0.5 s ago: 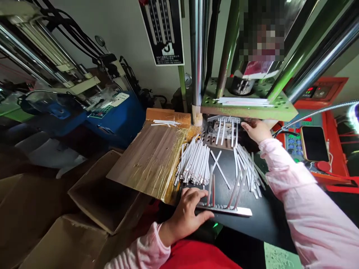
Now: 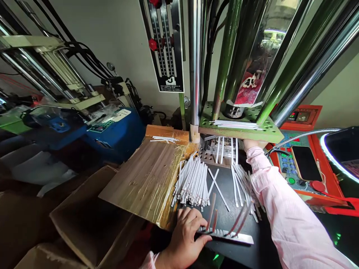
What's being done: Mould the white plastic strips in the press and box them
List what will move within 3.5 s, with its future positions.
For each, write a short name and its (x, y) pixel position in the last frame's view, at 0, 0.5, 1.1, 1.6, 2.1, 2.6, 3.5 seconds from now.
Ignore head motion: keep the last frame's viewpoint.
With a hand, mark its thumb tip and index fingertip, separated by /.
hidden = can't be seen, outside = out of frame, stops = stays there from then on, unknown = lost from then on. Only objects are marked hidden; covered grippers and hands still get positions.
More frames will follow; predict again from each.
slotted metal jig bar: (225, 235) (205, 194) (229, 179) (225, 138) (224, 140) (224, 141) (229, 142)
slotted metal jig bar: (238, 159) (258, 193) (230, 227) stops
white plastic strip: (211, 211) (180, 179) (206, 156) (215, 148) (214, 148) (215, 153) (218, 163)
white plastic strip: (243, 219) (223, 170) (233, 157) (238, 151) (233, 151) (233, 156) (236, 152)
left hand: (209, 238)/(206, 231) (189, 197)/(189, 194) (214, 178)/(214, 175) unknown

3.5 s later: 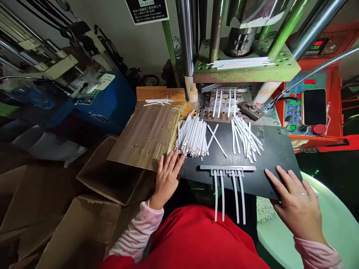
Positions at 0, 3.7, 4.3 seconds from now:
left hand: (171, 173)/(184, 154) (203, 153)/(199, 152) (198, 151)/(200, 151)
right hand: (275, 190)/(267, 170) (278, 174)/(274, 170) (255, 149)/(258, 153)

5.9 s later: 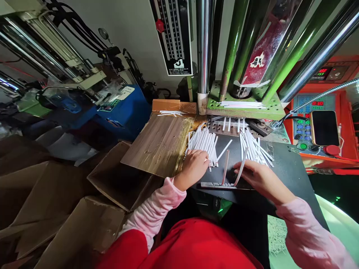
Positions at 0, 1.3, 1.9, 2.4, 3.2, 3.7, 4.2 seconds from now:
slotted metal jig bar: hidden (234, 107) (234, 107) (234, 107) (234, 107) (245, 128) (261, 161)
slotted metal jig bar: (225, 186) (227, 187) (229, 188) (228, 186) (216, 172) (215, 169) (210, 144)
white plastic strip: (224, 124) (224, 124) (224, 124) (224, 124) (224, 124) (224, 124) (239, 189)
white plastic strip: hidden (243, 120) (243, 120) (243, 120) (243, 120) (243, 120) (276, 194)
white plastic strip: (226, 167) (226, 167) (224, 166) (223, 164) (208, 159) (208, 158) (194, 123)
white plastic strip: hidden (240, 167) (241, 166) (242, 165) (222, 153) (225, 153) (215, 119)
white plastic strip: hidden (185, 138) (215, 164) (219, 165) (204, 156) (204, 155) (184, 123)
white plastic strip: hidden (263, 166) (252, 202) (241, 183) (227, 159) (229, 163) (223, 126)
left hand: (209, 162)/(209, 163) (197, 159)/(198, 157) (216, 181)/(215, 188) (216, 181)/(217, 188) (205, 177)/(206, 174) (201, 173)/(203, 172) (197, 150)/(196, 149)

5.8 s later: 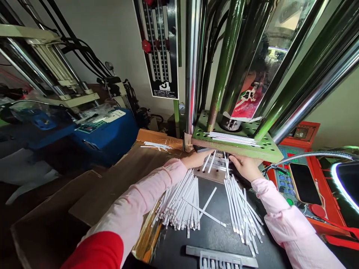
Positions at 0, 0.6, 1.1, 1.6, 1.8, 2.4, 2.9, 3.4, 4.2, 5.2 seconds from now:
slotted metal jig bar: (221, 256) (221, 256) (221, 256) (221, 256) (221, 256) (221, 256) (219, 260) (213, 267) outside outside
white plastic strip: (212, 162) (213, 166) (215, 167) (217, 171) stops
white plastic strip: (226, 164) (224, 167) (225, 167) (227, 175) stops
white plastic strip: (206, 162) (208, 166) (209, 168) (212, 169) stops
right hand: (229, 157)/(226, 153) (226, 157)/(223, 154) (234, 173)/(229, 161) outside outside outside outside/(238, 264) outside outside/(216, 268) unknown

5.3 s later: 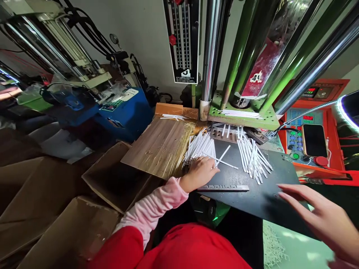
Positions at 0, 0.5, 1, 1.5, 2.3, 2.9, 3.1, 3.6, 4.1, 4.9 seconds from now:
white plastic strip: hidden hidden (216, 153) (216, 163) (219, 167) (217, 167) stops
white plastic strip: hidden hidden (248, 165) (243, 171) (235, 165) (233, 168) stops
white plastic strip: hidden hidden hidden hidden hidden hidden hidden hidden (213, 151) (216, 181)
left hand: (217, 172)/(213, 171) (200, 159)/(200, 162) (212, 167)/(208, 164) (215, 185)/(214, 187) (215, 185)/(216, 186) unknown

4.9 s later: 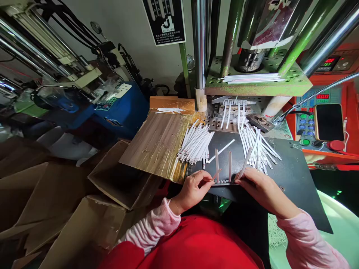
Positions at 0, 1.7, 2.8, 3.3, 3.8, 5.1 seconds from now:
slotted metal jig bar: (224, 183) (193, 156) (231, 103) (231, 103) (231, 104) (236, 103)
slotted metal jig bar: (236, 102) (253, 113) (232, 176) stops
white plastic strip: (229, 117) (234, 134) (226, 187) stops
white plastic strip: (238, 117) (248, 137) (237, 187) stops
white plastic strip: (223, 117) (228, 132) (219, 187) stops
white plastic strip: (243, 116) (255, 138) (244, 186) stops
white plastic strip: (217, 164) (178, 145) (224, 120) (225, 120) (225, 120) (229, 115)
white plastic strip: (230, 166) (194, 135) (234, 118) (235, 118) (235, 118) (239, 115)
white plastic strip: (215, 176) (171, 138) (222, 113) (222, 116) (222, 120) (225, 115)
white plastic strip: (246, 161) (210, 130) (244, 118) (242, 119) (240, 120) (244, 115)
left hand: (212, 182)/(211, 182) (179, 159)/(179, 157) unknown
right hand: (237, 181)/(235, 184) (278, 108)/(276, 117) (244, 98)/(243, 102) unknown

